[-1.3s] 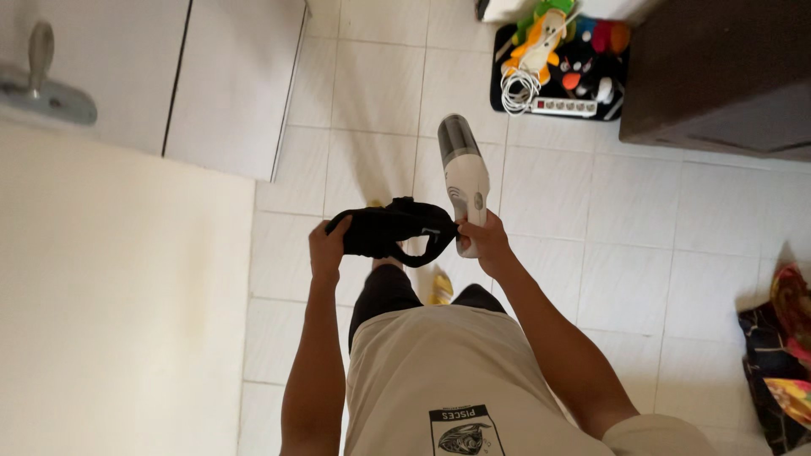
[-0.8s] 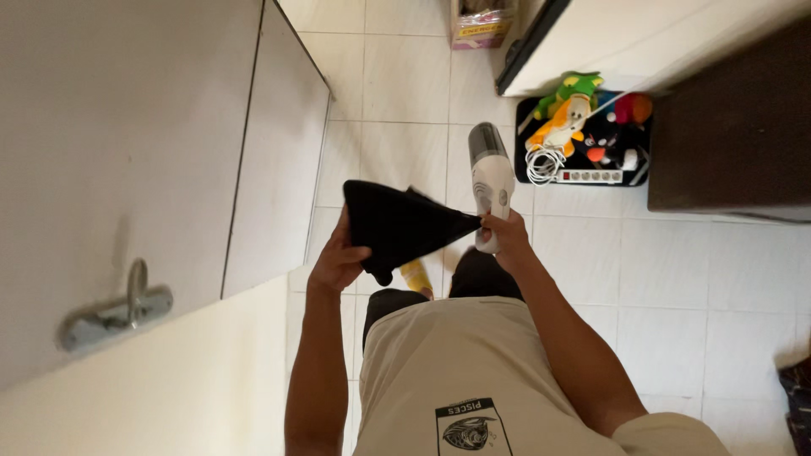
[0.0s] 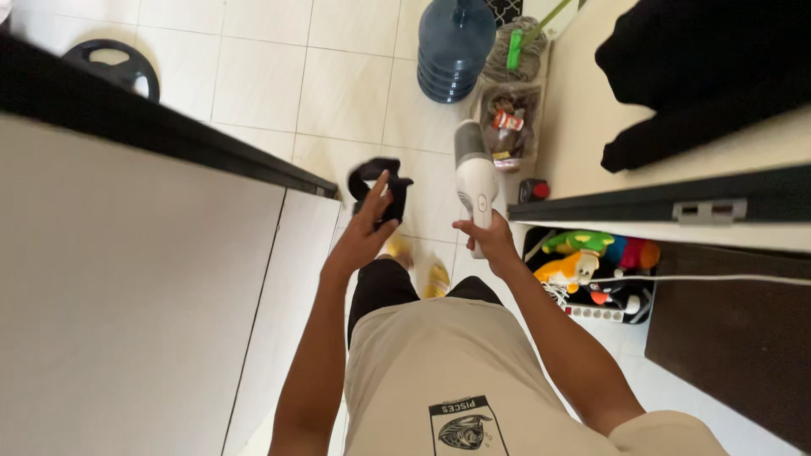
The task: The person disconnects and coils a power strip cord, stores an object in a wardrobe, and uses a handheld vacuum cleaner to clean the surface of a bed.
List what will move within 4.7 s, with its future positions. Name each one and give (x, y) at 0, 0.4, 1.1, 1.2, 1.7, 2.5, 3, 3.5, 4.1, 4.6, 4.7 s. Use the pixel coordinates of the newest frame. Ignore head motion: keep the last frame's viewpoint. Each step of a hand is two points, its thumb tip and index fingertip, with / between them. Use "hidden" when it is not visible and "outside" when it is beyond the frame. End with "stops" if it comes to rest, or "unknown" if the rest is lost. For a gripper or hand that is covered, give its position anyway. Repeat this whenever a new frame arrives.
white handheld vacuum cleaner: (475, 181) outside outside outside outside outside outside outside outside outside outside
black garment with red tag: (379, 190) (396, 107) outside outside outside outside outside outside outside hidden hidden
left hand: (395, 225)/(384, 173) (383, 86)/(361, 31) outside outside outside outside outside outside outside outside outside
right hand: (458, 225)/(468, 220) (379, 63)/(391, 55) outside outside outside outside outside outside outside outside outside

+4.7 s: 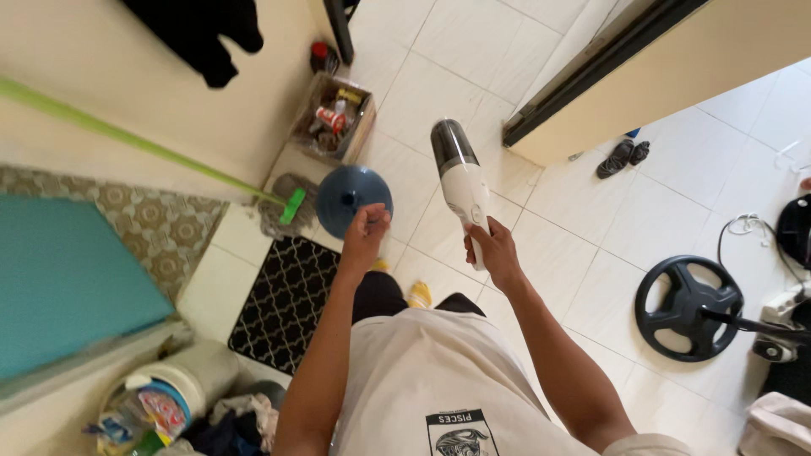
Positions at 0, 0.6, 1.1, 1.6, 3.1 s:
white handheld vacuum cleaner: (463, 187) (507, 52) outside outside outside
left hand: (387, 218)/(384, 208) (417, 91)/(414, 91) outside outside outside
right hand: (468, 224)/(467, 234) (512, 84)/(506, 100) outside outside outside

